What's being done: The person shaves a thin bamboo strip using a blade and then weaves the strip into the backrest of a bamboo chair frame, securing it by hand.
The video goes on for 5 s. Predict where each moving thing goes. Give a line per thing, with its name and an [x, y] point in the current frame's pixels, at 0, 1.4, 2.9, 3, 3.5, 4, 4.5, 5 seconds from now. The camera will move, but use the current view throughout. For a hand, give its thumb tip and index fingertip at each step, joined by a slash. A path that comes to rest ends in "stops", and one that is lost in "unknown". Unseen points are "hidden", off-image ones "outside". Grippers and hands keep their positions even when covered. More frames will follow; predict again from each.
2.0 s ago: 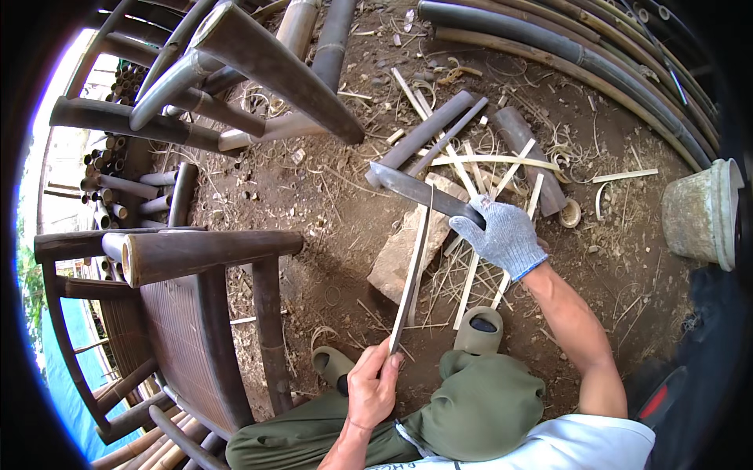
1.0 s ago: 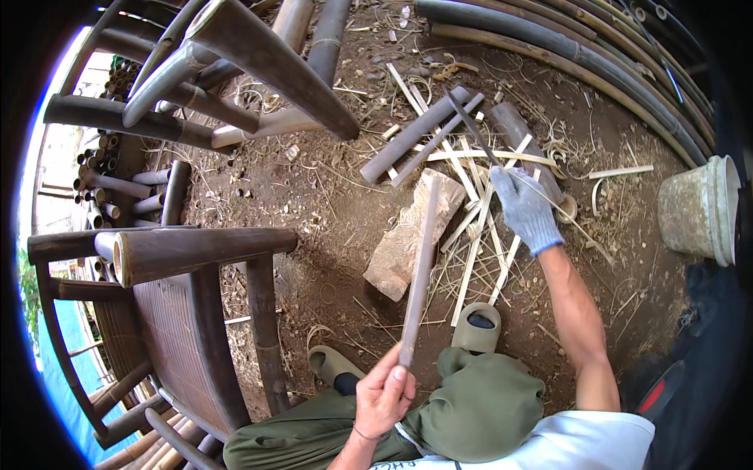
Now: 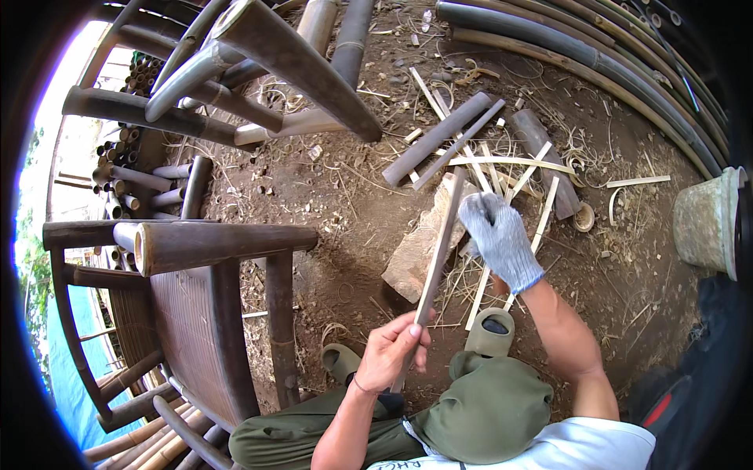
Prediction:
machete with wooden handle: [482, 214] [427, 237] [499, 206] [493, 205] [417, 237] [409, 249] [413, 245] [415, 230]
thin bamboo strip with dark skin: [433, 276] [414, 270] [334, 195] [338, 200] [388, 245] [395, 252] [395, 245] [414, 167]
left hand: [417, 326]/[430, 314] [405, 316]/[410, 294] [346, 204]/[305, 161] [349, 205]/[314, 169] [396, 250]/[375, 234] [402, 257]/[382, 241] [403, 249]/[382, 231] [430, 130]/[415, 129]
right hand: [462, 212]/[472, 218] [453, 262]/[476, 255] [500, 230]/[491, 206] [499, 232]/[489, 206] [445, 293]/[439, 274] [436, 302]/[433, 282] [436, 288]/[441, 278] [430, 260]/[440, 255]

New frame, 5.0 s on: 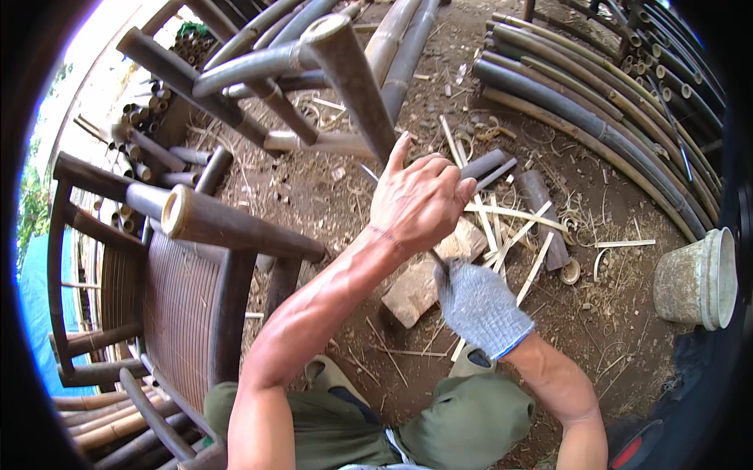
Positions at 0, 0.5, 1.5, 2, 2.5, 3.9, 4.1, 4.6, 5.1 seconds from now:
machete with wooden handle: [435, 256] [462, 246] [453, 281] [456, 275] [485, 265] [521, 230] [450, 300] [475, 273] [497, 249]
thin bamboo strip with dark skin: [453, 202] [460, 228] [458, 257] [456, 277] [425, 332] [448, 317] [432, 318] [440, 315] [378, 298]
pale bamboo strip: hidden hidden [502, 226] [526, 208] [541, 220] stops
left hand: [474, 175]/[458, 172] [465, 178]/[460, 176] [420, 260]/[434, 285] [404, 319]/[416, 329] [418, 365]/[418, 355] [417, 378]/[426, 369] [418, 358]/[427, 355] [411, 378]/[418, 377] [389, 343]/[393, 338]
right hand: [444, 283]/[452, 282] [467, 269]/[471, 279] [458, 298]/[465, 302] [459, 296]/[465, 304] [489, 293]/[500, 276] [514, 264]/[517, 276] [467, 317]/[488, 311] [481, 298]/[503, 292] [496, 282]/[498, 298]

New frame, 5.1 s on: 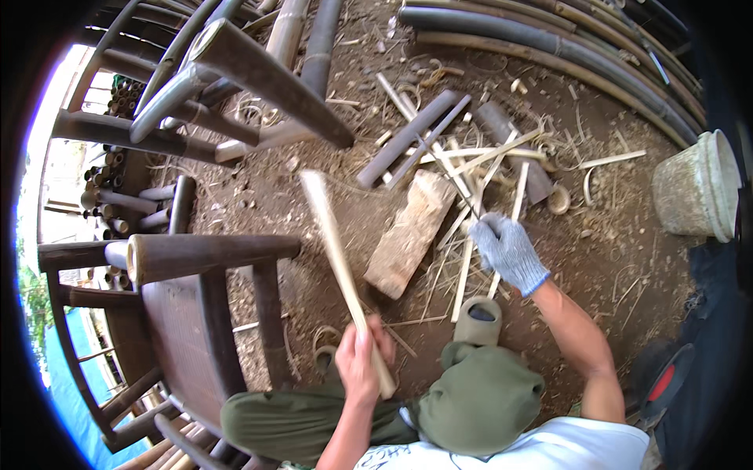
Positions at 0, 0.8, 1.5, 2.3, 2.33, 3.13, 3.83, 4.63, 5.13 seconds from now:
machete with wooden handle: [461, 194] [404, 283] [418, 243] [460, 255] [459, 247] [466, 227] [464, 230] [462, 221] [89, 231]
thin bamboo strip with dark skin: [345, 280] [409, 257] [413, 271] [293, 293] [264, 286] [108, 334] [115, 332] [98, 327] [98, 321]
left hand: [367, 323]/[371, 316] [404, 313]/[405, 298] [402, 318]/[409, 299] [286, 284]/[284, 276] [263, 280]/[257, 268] [101, 309]/[108, 320] [106, 310]/[106, 315] [89, 313]/[91, 313] [127, 358]/[110, 363]
right hand: [468, 231]/[477, 247] [426, 295]/[452, 277] [434, 264]/[460, 257] [476, 291]/[475, 295] [479, 290]/[479, 293] [413, 220]/[420, 208] [421, 223]/[430, 207] [436, 218]/[447, 197] [143, 279]/[93, 248]

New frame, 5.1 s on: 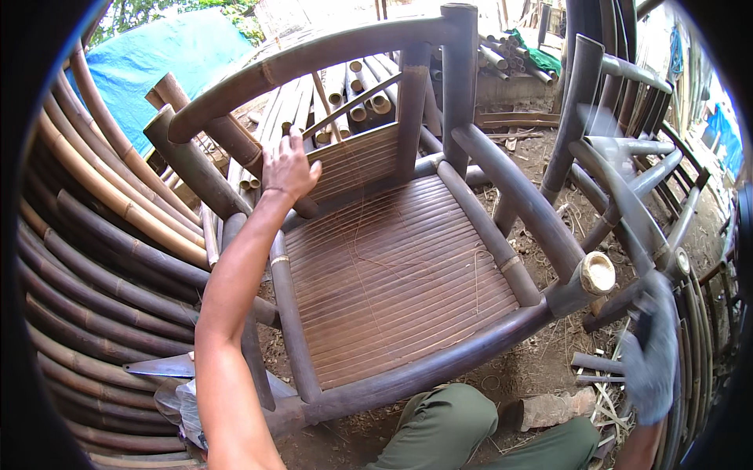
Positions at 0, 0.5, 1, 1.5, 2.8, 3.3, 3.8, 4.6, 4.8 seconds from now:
machete with wooden handle: [629, 223] [369, 110] [362, 113] [367, 175] [405, 171] [465, 242] [457, 245] [438, 253] [438, 253]
thin bamboo strip with dark skin: [347, 107] [337, 121] [334, 129] [326, 143] [333, 142] [338, 138] stops
thin orange binding cord: [356, 235] [356, 235] [356, 235] [356, 235] [356, 235] [352, 197] [349, 136] [328, 146] [334, 143]
left hand: [312, 162]/[293, 130] [305, 173]/[290, 130] [302, 178]/[290, 138] [269, 165]/[273, 145] [281, 186]/[284, 154] [357, 189]/[356, 190] [339, 89]/[346, 100] [315, 133]/[313, 130] [336, 161]/[332, 165]
right hand: [637, 338]/[652, 276] [405, 134]/[392, 109] [392, 155]/[387, 130] [396, 230]/[393, 195] [430, 224]/[428, 187] [475, 281]/[489, 238] [411, 167]/[392, 163] [350, 137]/[344, 138] [339, 160]/[329, 151]

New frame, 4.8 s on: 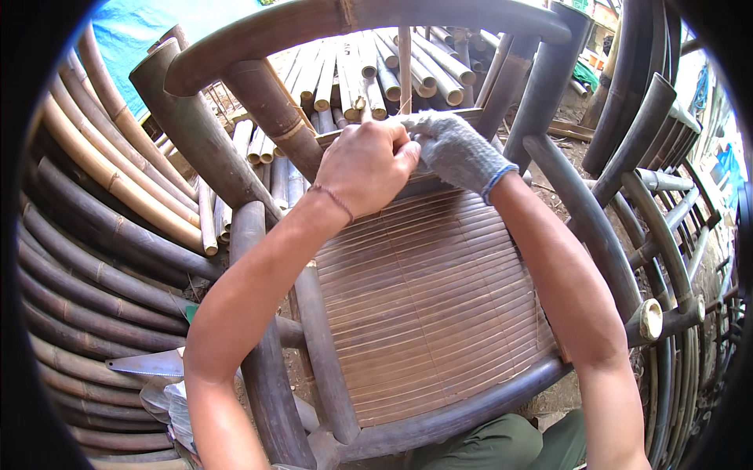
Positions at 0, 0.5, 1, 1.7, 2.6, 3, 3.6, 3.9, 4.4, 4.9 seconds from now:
thin orange binding cord: [411, 123] [444, 131] [441, 121] [436, 137] [424, 162] [447, 120] [439, 135] [471, 162] hidden hidden
left hand: [415, 149]/[402, 152] [406, 68]/[401, 81] [419, 98]/[402, 115] [396, 117]/[396, 115] [420, 118]/[413, 109] [401, 122]/[400, 112] [395, 118]/[395, 109] [387, 123]/[381, 111] [581, 459]/[583, 441] unknown
right hand: [410, 147]/[396, 133] [492, 149]/[488, 145] [496, 174]/[496, 161] [479, 222]/[475, 230] [462, 204]/[453, 204] [562, 98]/[549, 104] [466, 164]/[465, 162] [509, 249]/[512, 240] [478, 372]/[481, 371] [507, 330]/[509, 326]

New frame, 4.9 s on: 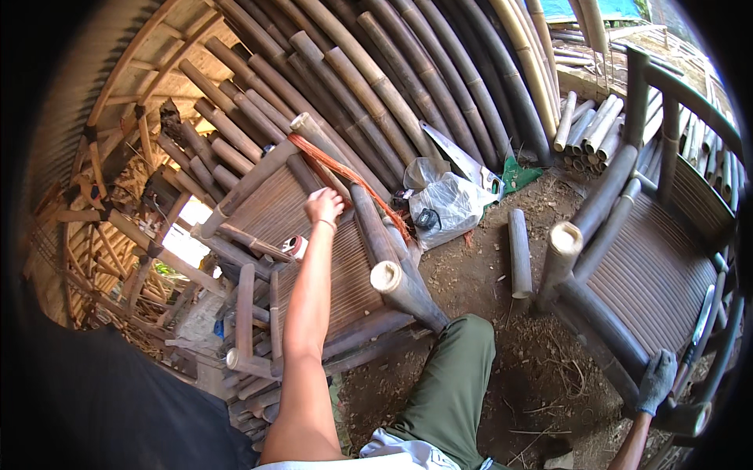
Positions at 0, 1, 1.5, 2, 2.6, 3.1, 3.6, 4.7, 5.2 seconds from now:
thin orange binding cord: hidden [347, 184] [488, 287] [553, 325] [524, 303] [575, 370] [586, 365] [588, 371] [563, 392]
left hand: [326, 187]/[327, 186] [344, 187]/[343, 196] [545, 352]/[532, 352] [474, 281]/[508, 291] [460, 188]/[472, 205] [562, 394]/[544, 410] [576, 365]/[580, 389] [587, 370]/[570, 388] [554, 403]/[537, 424]
right hand: [660, 355]/[661, 356] [673, 375]/[675, 374] [520, 278]/[492, 292] [598, 347]/[588, 344] [642, 418]/[662, 407] [625, 360]/[614, 360] [544, 419]/[550, 418] [569, 448]/[596, 438] [568, 386]/[569, 369]

